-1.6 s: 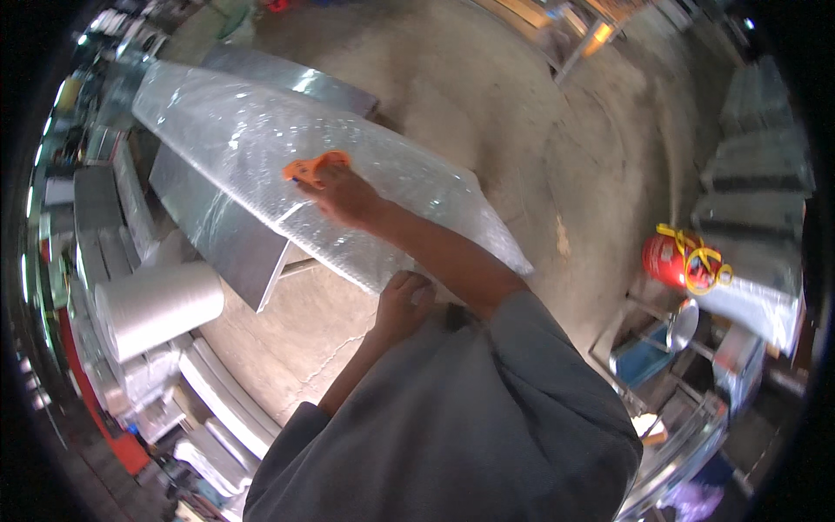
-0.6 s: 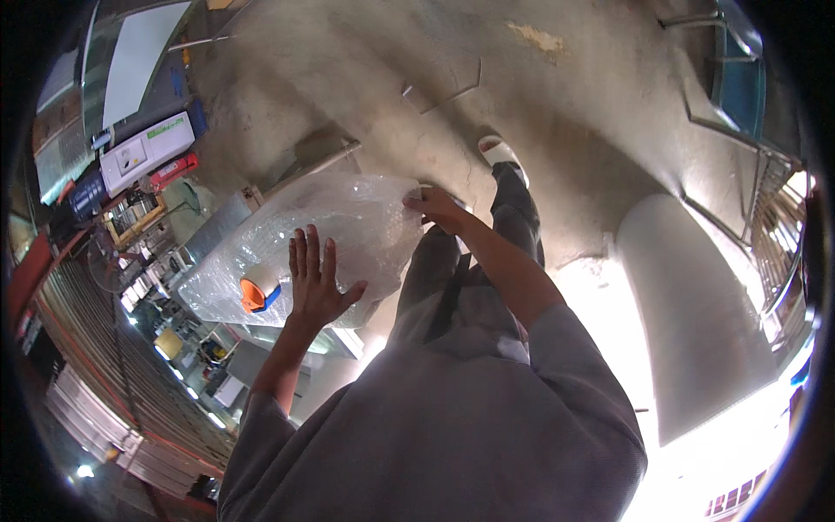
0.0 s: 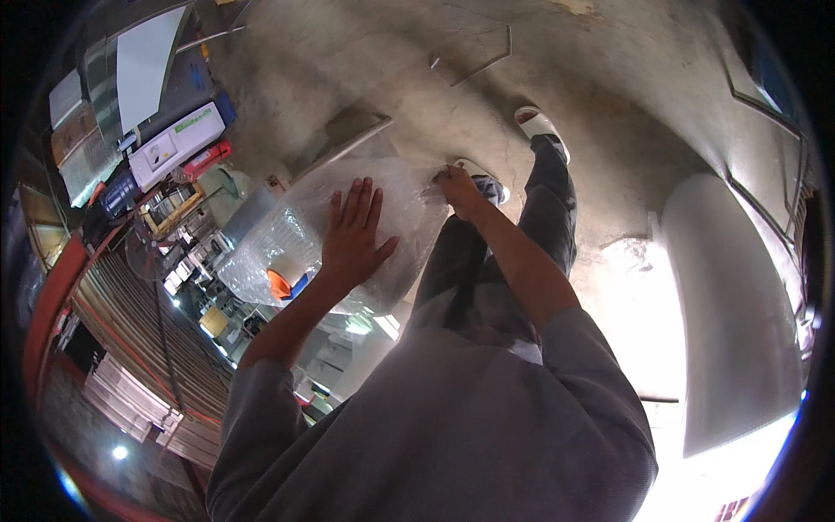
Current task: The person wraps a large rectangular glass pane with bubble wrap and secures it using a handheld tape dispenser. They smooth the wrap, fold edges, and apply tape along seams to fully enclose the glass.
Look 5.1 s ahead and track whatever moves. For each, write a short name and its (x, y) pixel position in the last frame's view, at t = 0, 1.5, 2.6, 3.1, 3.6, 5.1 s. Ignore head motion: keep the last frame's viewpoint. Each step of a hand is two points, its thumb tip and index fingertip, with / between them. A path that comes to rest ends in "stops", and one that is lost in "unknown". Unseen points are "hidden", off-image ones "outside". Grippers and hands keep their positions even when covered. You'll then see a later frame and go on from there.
orange and blue tape dispenser: (286, 283) (286, 283) (286, 283) (287, 282) (354, 170) (398, 280)
left hand: (397, 240)/(378, 191) (352, 249)/(351, 216) (390, 267)/(379, 245) (411, 263)/(380, 227) (408, 264)/(392, 240) (360, 297)/(342, 273)
right hand: (428, 177)/(425, 173) (377, 241)/(381, 229) (387, 285)/(400, 242) (310, 298)/(282, 303) (329, 175)/(336, 147) (395, 252)/(408, 262)

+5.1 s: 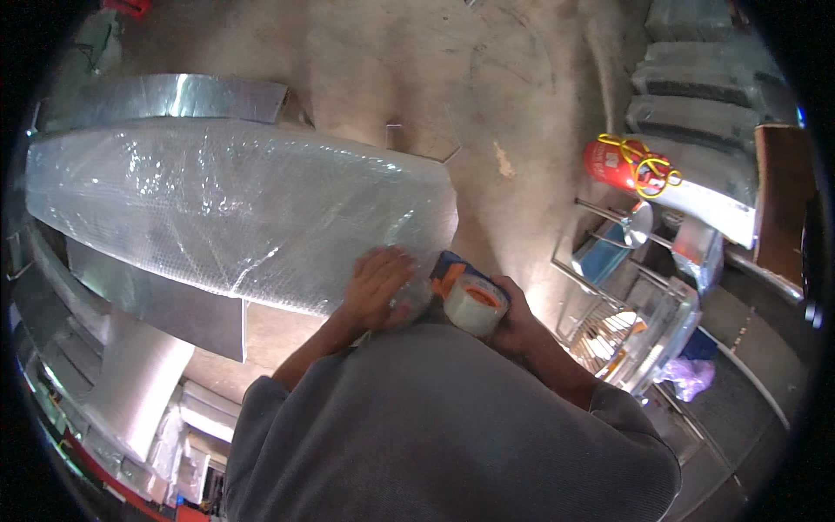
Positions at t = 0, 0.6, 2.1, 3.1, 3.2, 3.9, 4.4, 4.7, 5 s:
orange and blue tape dispenser: (468, 294) (360, 292) (508, 311) (476, 247) (468, 258) (402, 321) (326, 314) (313, 317) (320, 342)
left hand: (408, 298)/(410, 268) (421, 322)/(431, 297) (484, 270)/(473, 269) (349, 155)/(353, 139) (348, 150)/(350, 139) (404, 271)/(420, 242) (412, 263)/(427, 226) (371, 293)/(419, 266) (355, 283)/(408, 270)
right hand: (496, 274)/(463, 283) (402, 274)/(384, 273) (498, 326)/(508, 299) (475, 212)/(460, 216) (469, 233)/(454, 237) (425, 308)/(412, 291) (347, 313)/(345, 293) (334, 318)/(328, 299) (325, 325)/(331, 308)

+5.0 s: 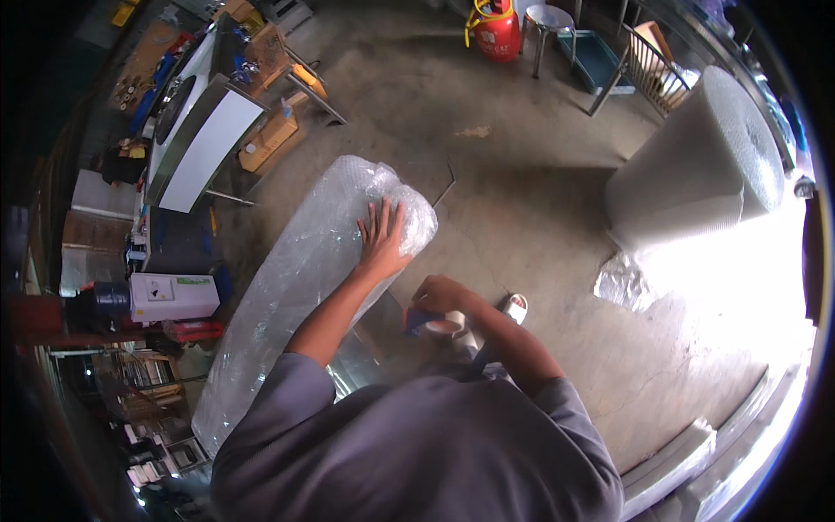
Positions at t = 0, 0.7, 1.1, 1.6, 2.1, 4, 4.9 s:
orange and blue tape dispenser: (432, 321) (435, 259) (382, 227) (357, 187) (378, 206) (387, 219) (337, 185)
bubble-wrapped glass pane: (307, 274) (307, 274) (307, 274) (307, 274) (307, 274) (336, 274) (338, 257)
left hand: (407, 257)/(398, 205) (400, 233)/(420, 237) (366, 201)/(378, 207) (338, 157)/(342, 163) (363, 179)/(371, 186) (344, 186)/(320, 177) (367, 193)/(358, 185)
right hand: (414, 300)/(420, 293) (439, 274)/(452, 265) (378, 241)/(401, 227) (355, 189)/(372, 197) (375, 204)/(393, 221) (397, 223)/(390, 214) (346, 183)/(332, 177)

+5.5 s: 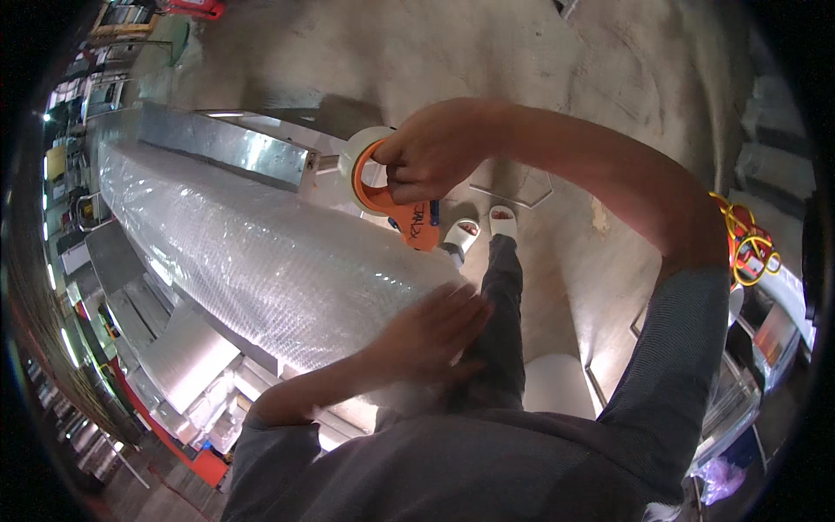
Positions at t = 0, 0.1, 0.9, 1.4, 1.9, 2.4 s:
orange and blue tape dispenser: (391, 187) (394, 194) (425, 208) (476, 239) (576, 287) (592, 277)
bubble-wrapped glass pane: (280, 261) (265, 269) (241, 267) (228, 268) (252, 271) (263, 292)
left hand: (477, 360)/(480, 297) (492, 331)/(476, 275) (396, 258)/(336, 209) (388, 243)/(364, 202) (406, 245)/(382, 216) (462, 339)/(453, 294)
right hand: (417, 181)/(403, 175) (422, 195)/(415, 182) (405, 190)/(418, 207) (447, 223)/(468, 232) (533, 316)/(539, 295) (587, 259)/(601, 272)

